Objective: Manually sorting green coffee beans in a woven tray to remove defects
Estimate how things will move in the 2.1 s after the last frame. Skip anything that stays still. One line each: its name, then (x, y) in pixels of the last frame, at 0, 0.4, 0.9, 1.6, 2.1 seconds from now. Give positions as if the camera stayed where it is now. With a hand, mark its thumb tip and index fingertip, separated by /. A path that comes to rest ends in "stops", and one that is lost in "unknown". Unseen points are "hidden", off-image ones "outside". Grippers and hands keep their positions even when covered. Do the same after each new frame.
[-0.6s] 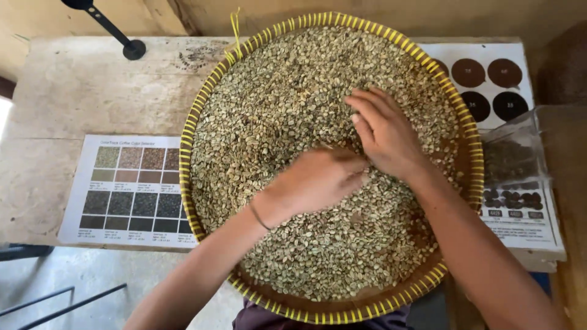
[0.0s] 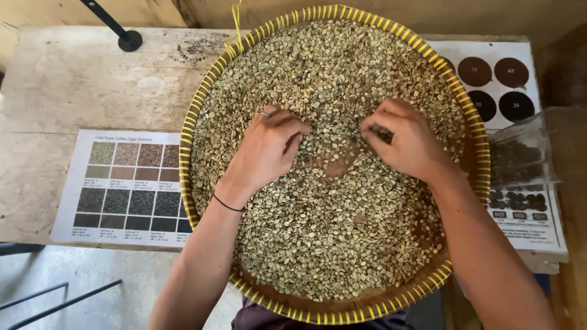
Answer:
green coffee beans: (332, 151) (332, 150) (329, 151) (320, 153) (320, 154)
left hand: (298, 137)/(309, 136) (293, 134)/(302, 132) (289, 157)/(294, 157) (288, 167)/(290, 160) (290, 169)/(291, 162)
right hand: (364, 136)/(362, 131) (359, 146)/(358, 140) (358, 140)/(360, 137) (321, 162)/(312, 162) (328, 166)/(313, 167)

